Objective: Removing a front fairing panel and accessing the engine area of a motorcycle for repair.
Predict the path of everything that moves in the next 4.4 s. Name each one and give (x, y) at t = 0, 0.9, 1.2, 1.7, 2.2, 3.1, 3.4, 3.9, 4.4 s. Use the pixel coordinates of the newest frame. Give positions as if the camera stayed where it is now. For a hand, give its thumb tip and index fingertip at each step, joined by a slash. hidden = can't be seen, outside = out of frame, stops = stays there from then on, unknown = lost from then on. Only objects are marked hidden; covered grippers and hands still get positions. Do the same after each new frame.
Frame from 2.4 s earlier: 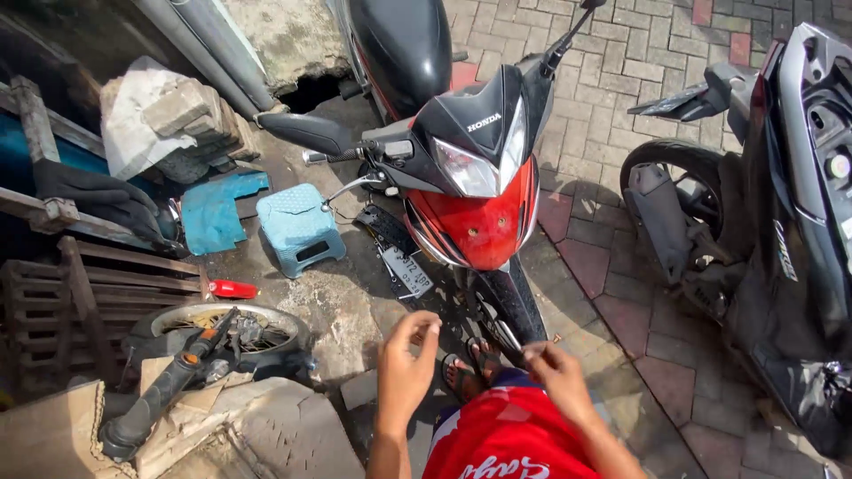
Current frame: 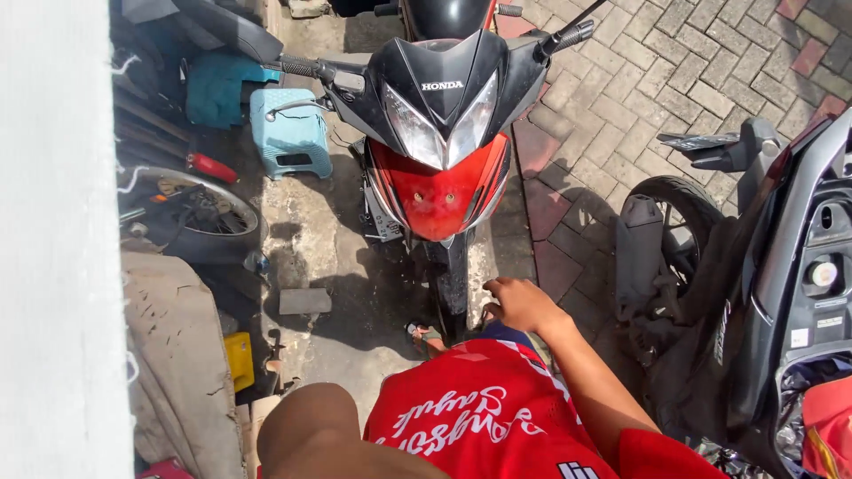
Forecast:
red front fairing panel: (434, 197) (434, 197) (442, 202) (443, 201) (435, 211) (434, 303) (434, 306) (443, 385) (473, 370)
right hand: (487, 305)/(488, 291) (460, 236)/(466, 206) (461, 193)/(475, 178) (464, 194)/(476, 189) (459, 202)/(472, 196) (458, 238)/(447, 265) (481, 242)/(468, 272) (491, 354)/(476, 336) (541, 356)/(532, 349)

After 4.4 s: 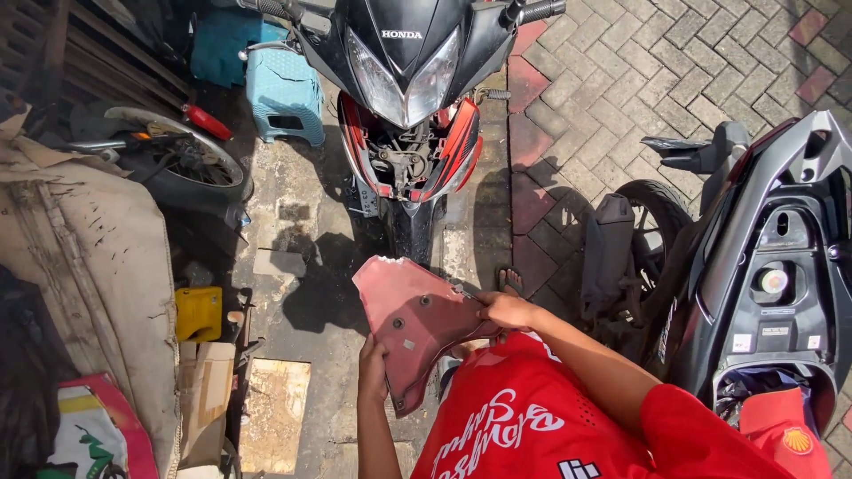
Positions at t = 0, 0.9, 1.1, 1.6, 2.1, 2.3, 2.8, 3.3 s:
red front fairing panel: (413, 319) (593, 168) (591, 140) (591, 32) outside outside outside outside
left hand: (389, 350)/(389, 323) (533, 187)/(531, 179) (519, 168)/(517, 164) (531, 96)/(531, 95) (542, 46)/(540, 53) (571, 29)/(568, 35) (575, 34)/(564, 61) (595, 32)/(580, 52)
right hand: (479, 312)/(474, 308) (635, 201)/(627, 204) (630, 170)/(622, 176) (627, 63)/(626, 73) outside outside outside outside

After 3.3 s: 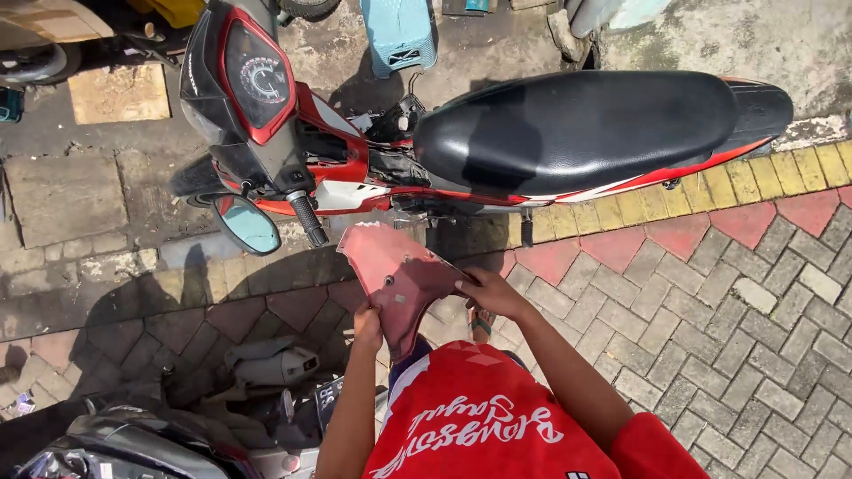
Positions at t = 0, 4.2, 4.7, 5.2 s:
red front fairing panel: (397, 279) (337, 216) (345, 216) (355, 217)
left hand: (386, 301)/(380, 293) (346, 210)/(342, 210) (361, 204)/(362, 203) (333, 230)/(340, 223)

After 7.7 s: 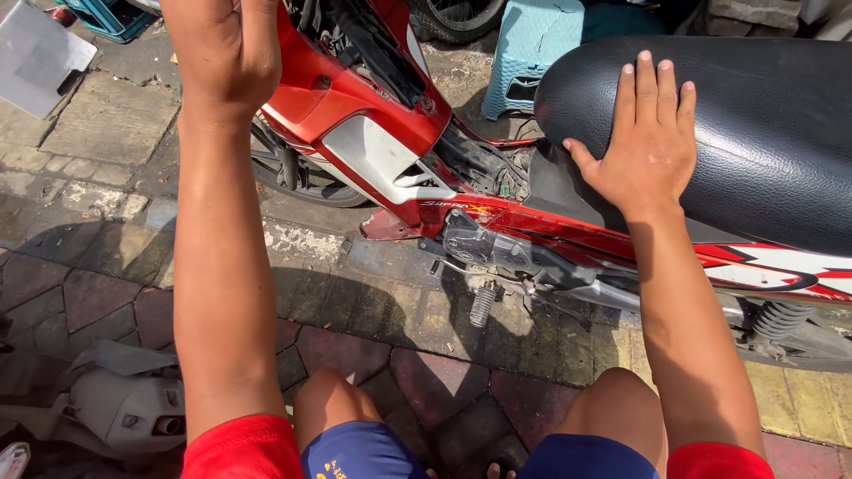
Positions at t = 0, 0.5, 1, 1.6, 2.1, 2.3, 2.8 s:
right hand: (569, 137)/(630, 64) (564, 141)/(623, 71) (564, 140)/(624, 70) (565, 142)/(624, 72) (564, 141)/(624, 72) (562, 143)/(619, 76) (559, 143)/(618, 79)

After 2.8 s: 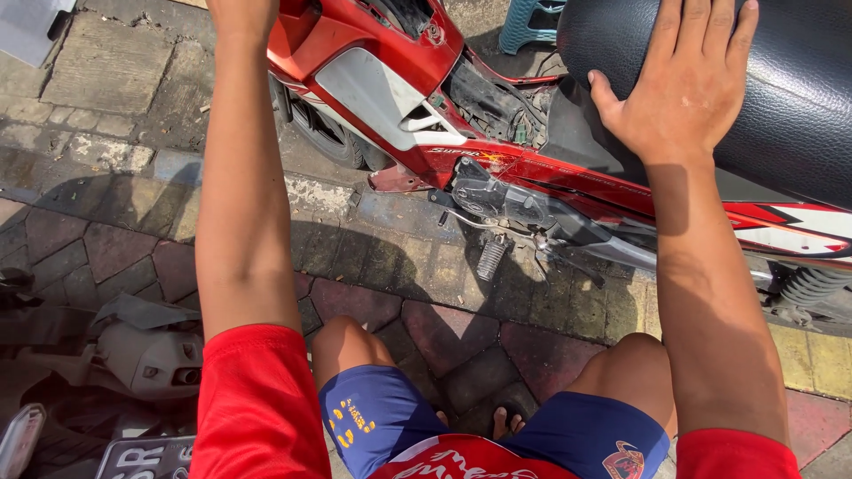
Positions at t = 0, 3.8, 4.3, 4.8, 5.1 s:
right hand: (596, 76)/outside (683, 275)/(688, 278) (634, 296)/(636, 297) (617, 295)/(616, 292) (602, 292)/(603, 289)

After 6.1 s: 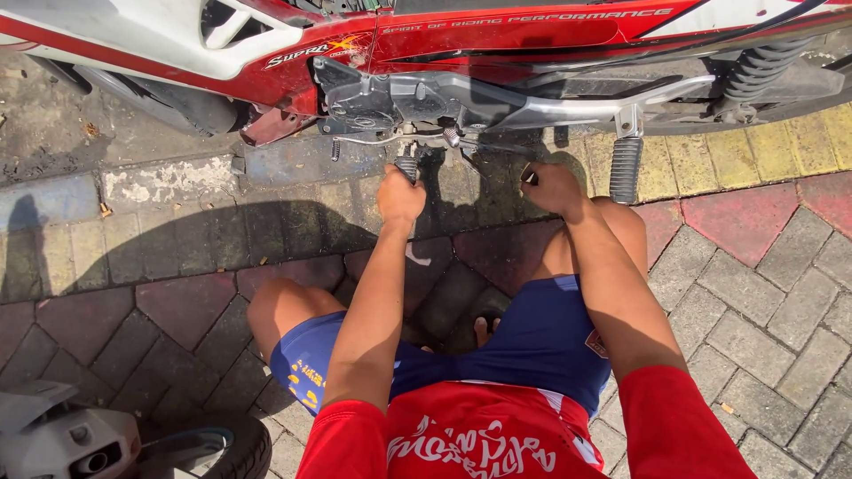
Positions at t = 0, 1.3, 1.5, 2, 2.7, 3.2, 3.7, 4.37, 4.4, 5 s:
right hand: (525, 181)/(525, 177) (518, 179)/(536, 157) (516, 177)/(536, 156) (517, 173)/(543, 144) (540, 167)/(541, 151) (540, 168)/(539, 153) (535, 167)/(532, 155) (534, 172)/(533, 154) (534, 171)/(533, 154) (586, 121)/(605, 85)

